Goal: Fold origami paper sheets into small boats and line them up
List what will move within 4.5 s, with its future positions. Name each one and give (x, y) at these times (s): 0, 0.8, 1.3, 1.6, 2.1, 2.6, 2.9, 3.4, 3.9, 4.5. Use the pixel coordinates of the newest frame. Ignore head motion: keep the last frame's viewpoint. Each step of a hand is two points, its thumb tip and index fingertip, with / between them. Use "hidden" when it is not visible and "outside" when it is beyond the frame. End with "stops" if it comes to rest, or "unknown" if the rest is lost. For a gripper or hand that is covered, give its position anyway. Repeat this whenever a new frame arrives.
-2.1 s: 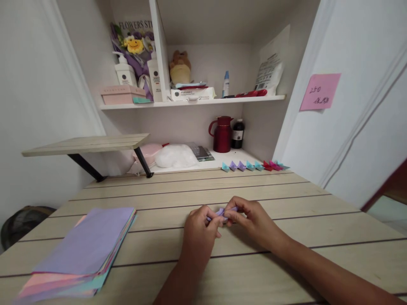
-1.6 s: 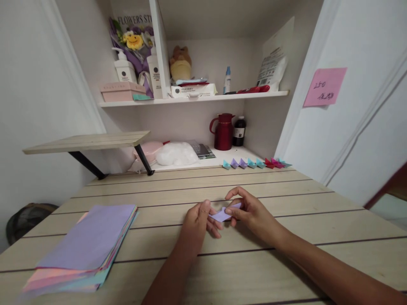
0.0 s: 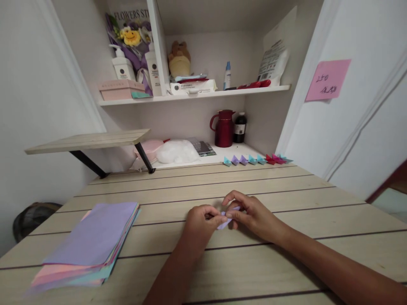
purple origami boat: (226, 219) (208, 195) (224, 201) (224, 201) (224, 203) (228, 210) (225, 208) (218, 214) (219, 214) (224, 212)
left hand: (228, 219)/(226, 222) (212, 197)/(211, 204) (225, 202)/(222, 214) (224, 202)/(221, 213) (223, 205)/(218, 214) (228, 211)/(222, 219) (218, 214)/(219, 220) (217, 222)/(217, 211) (217, 225)/(216, 216) (215, 220)/(222, 223)
right hand: (227, 213)/(226, 209) (230, 198)/(224, 214) (222, 214)/(223, 228) (222, 214)/(224, 229) (223, 206)/(228, 221) (227, 201)/(232, 213) (228, 206)/(226, 206) (232, 218)/(226, 210) (231, 214)/(228, 214) (234, 209)/(231, 214)

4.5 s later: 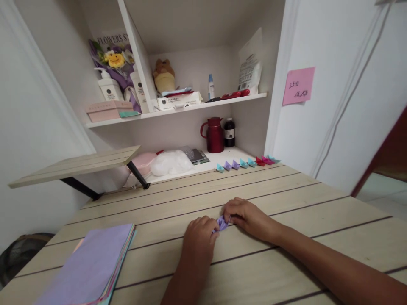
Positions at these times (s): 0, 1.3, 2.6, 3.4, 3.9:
left hand: (213, 233)/(220, 235) (217, 234)/(221, 230) (208, 230)/(214, 231) (210, 229)/(217, 233) (205, 230)/(211, 216)
right hand: (229, 219)/(227, 225) (227, 226)/(222, 225) (234, 215)/(226, 205) (227, 218)/(226, 223) (230, 220)/(227, 222)

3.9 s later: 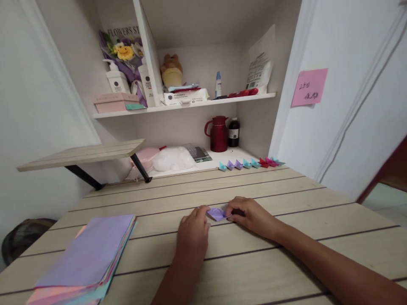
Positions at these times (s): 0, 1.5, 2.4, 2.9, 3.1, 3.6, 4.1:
purple origami boat: (216, 214) (212, 217) (219, 202) (211, 190) (211, 180) (213, 166) (215, 167)
left hand: (204, 226)/(211, 212) (204, 225)/(202, 200) (195, 214)/(195, 204) (196, 215)/(201, 210) (196, 214)/(203, 211) (197, 212)/(205, 214) (198, 214)/(206, 216)
right hand: (230, 217)/(227, 219) (224, 216)/(222, 222) (226, 211)/(226, 208) (222, 194)/(219, 195) (220, 183)/(217, 185) (219, 170)/(217, 173) (220, 168)/(219, 170)

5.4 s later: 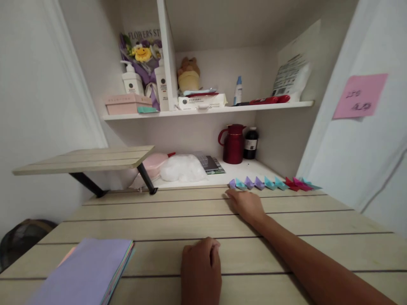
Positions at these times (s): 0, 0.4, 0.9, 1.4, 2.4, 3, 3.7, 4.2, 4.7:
purple origami boat: (232, 184) (232, 184) (232, 184) (232, 184) (232, 184) (233, 184) (209, 229) (216, 246) (218, 244)
left hand: (212, 247)/(221, 250) (209, 245)/(217, 247) (208, 244)/(217, 246) (209, 244)/(217, 248) (210, 244)/(219, 249) (211, 246)/(220, 249) (194, 232)/(193, 223) (201, 242)/(207, 246) (202, 241)/(208, 247)
right hand: (231, 196)/(230, 196) (238, 199)/(232, 196) (234, 200)/(235, 197) (235, 201)/(235, 198) (235, 199)/(231, 198) (236, 190)/(238, 185) (222, 233)/(220, 237) (230, 258)/(223, 254) (235, 249)/(229, 253)

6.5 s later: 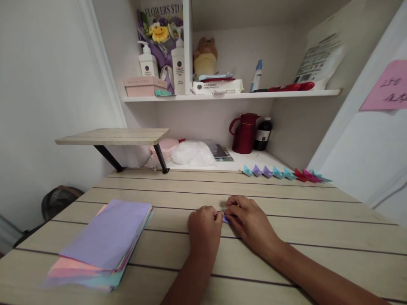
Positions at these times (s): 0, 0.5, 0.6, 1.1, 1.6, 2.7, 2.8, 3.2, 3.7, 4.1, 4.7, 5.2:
purple origami boat: (226, 219) (225, 219) (224, 217) (224, 217) (227, 214) (227, 214) (227, 214) (226, 213) (225, 211) (225, 211) (226, 212) (224, 209)
left hand: (218, 213)/(218, 221) (219, 211)/(219, 224) (218, 210)/(218, 224) (215, 210)/(215, 222) (214, 209)/(213, 222) (210, 207)/(214, 199) (212, 209)/(218, 205) (215, 214)/(223, 208) (211, 209)/(217, 206) (209, 207)/(215, 206) (213, 212)/(223, 204) (214, 214)/(224, 206)
right hand: (230, 213)/(227, 218) (228, 215)/(225, 219) (228, 215)/(223, 219) (227, 214)/(225, 218) (244, 213)/(236, 201) (232, 227)/(231, 219) (231, 225)/(231, 219) (231, 223)/(230, 220) (237, 226)/(233, 214) (233, 227)/(237, 224) (239, 215)/(225, 207) (237, 214)/(227, 214)

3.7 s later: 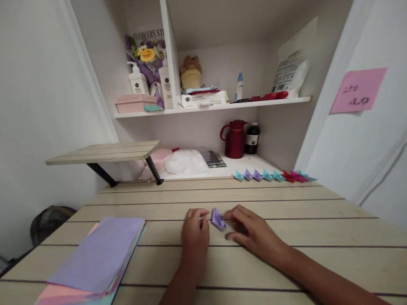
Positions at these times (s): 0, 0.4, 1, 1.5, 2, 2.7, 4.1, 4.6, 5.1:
right hand: (229, 235)/(225, 223) (225, 237)/(229, 233) (231, 223)/(217, 216) (229, 223)/(220, 224) (230, 223)/(220, 222) (234, 218)/(223, 209) (229, 228)/(225, 220) stops

